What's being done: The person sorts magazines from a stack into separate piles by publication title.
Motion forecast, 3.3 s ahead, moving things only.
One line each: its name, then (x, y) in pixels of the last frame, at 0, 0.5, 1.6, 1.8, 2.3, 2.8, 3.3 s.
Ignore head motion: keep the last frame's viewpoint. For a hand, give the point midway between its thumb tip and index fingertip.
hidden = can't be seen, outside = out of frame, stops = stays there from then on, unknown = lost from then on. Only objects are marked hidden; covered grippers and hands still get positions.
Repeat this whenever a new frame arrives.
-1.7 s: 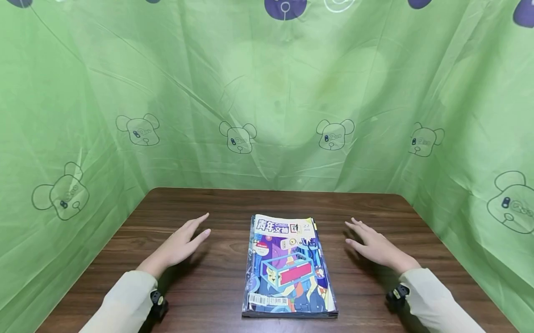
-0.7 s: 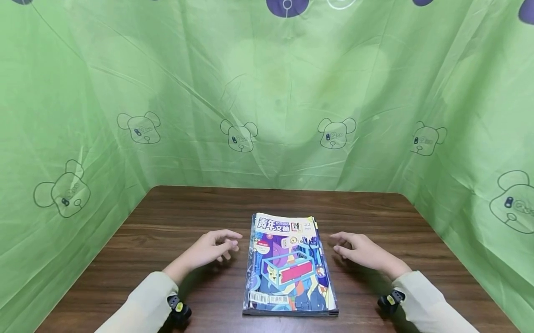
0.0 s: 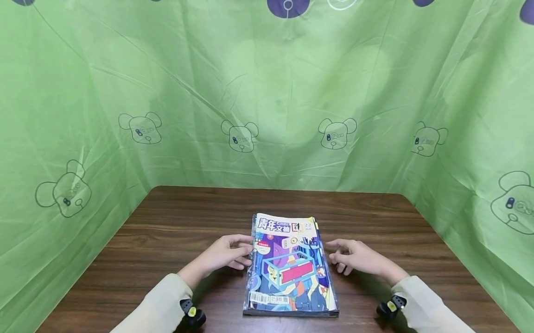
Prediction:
colorful illustrated Youth Digest magazine: (290, 260) (295, 260) (299, 262) (299, 262) (299, 261) (305, 257) (320, 249)
left hand: (251, 246) (257, 251) (262, 254) (264, 254) (264, 254) (271, 248) (285, 240)
right hand: (328, 252) (324, 256) (326, 255) (327, 254) (328, 254) (333, 249) (347, 242)

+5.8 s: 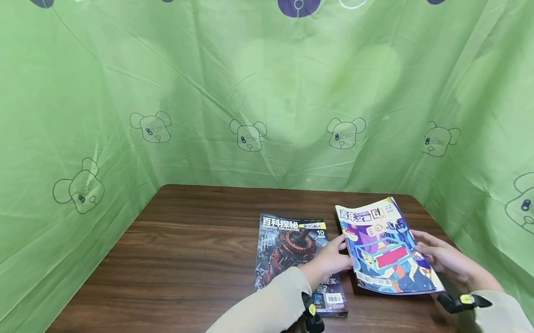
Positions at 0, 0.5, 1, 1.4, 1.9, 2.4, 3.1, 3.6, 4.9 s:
left hand: (352, 251) (356, 256) (360, 256) (359, 255) (345, 250) (320, 247) (274, 240) (253, 247) (263, 249)

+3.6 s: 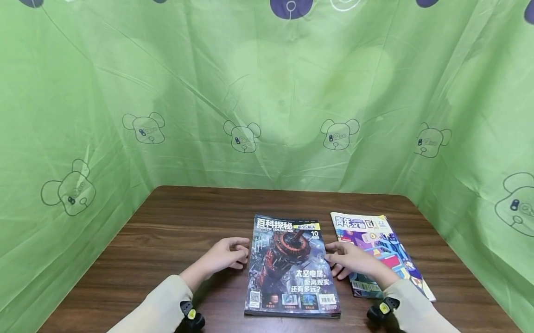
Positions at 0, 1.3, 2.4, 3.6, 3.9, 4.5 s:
dark science magazine with red space structure: (290, 263) (295, 260) (279, 255) (224, 246) (215, 244) (199, 243)
left hand: (246, 249) (256, 251) (242, 240) (191, 230) (183, 228) (166, 229)
right hand: (325, 254) (325, 253) (312, 244) (259, 239) (251, 238) (234, 237)

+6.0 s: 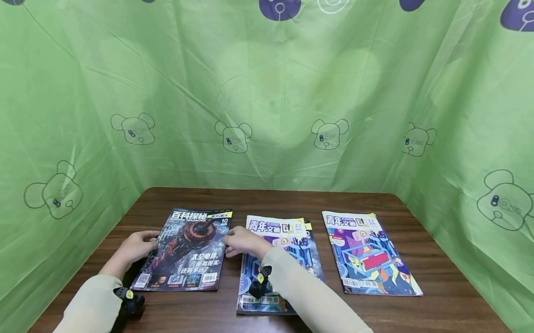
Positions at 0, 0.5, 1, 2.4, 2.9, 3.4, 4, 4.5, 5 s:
left hand: (153, 240) (157, 236) (174, 231) (232, 249) (240, 254) (243, 253) (247, 253) (253, 255) (256, 255)
right hand: (222, 240) (222, 239) (231, 239) (286, 245) (301, 247) (311, 248) (315, 252) stops

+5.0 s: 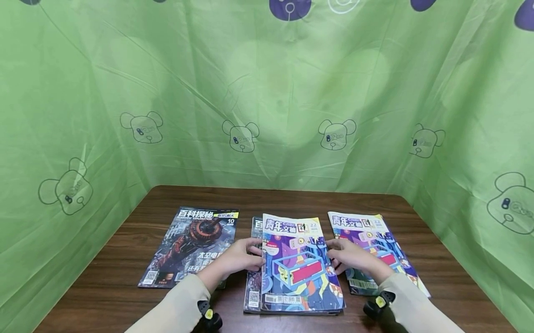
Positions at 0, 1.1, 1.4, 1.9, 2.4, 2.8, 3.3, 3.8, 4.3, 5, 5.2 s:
colorful illustrated Youth Digest magazine: (298, 260) (311, 258) (320, 255) (339, 254) (353, 254) (364, 253) (373, 253) stops
left hand: (263, 254) (277, 249) (286, 245) (303, 244) (318, 245) (330, 246) (341, 250) (350, 254) stops
right hand: (325, 252) (338, 246) (347, 243) (366, 243) (382, 242) (394, 243) (402, 243) (407, 241) (405, 244) stops

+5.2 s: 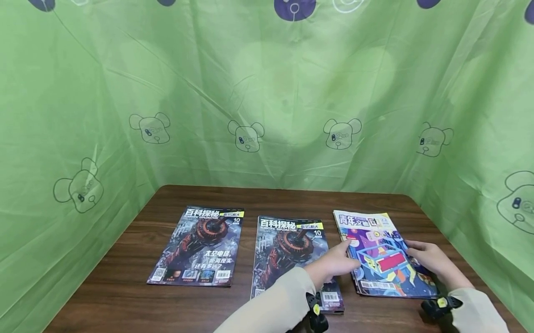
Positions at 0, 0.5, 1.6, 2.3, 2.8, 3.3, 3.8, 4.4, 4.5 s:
left hand: (358, 255) (358, 254) (319, 239) (285, 232) (269, 234) (255, 240) stops
right hand: (408, 247) (409, 248) (379, 241) (353, 240) (339, 246) (333, 251) (329, 253) stops

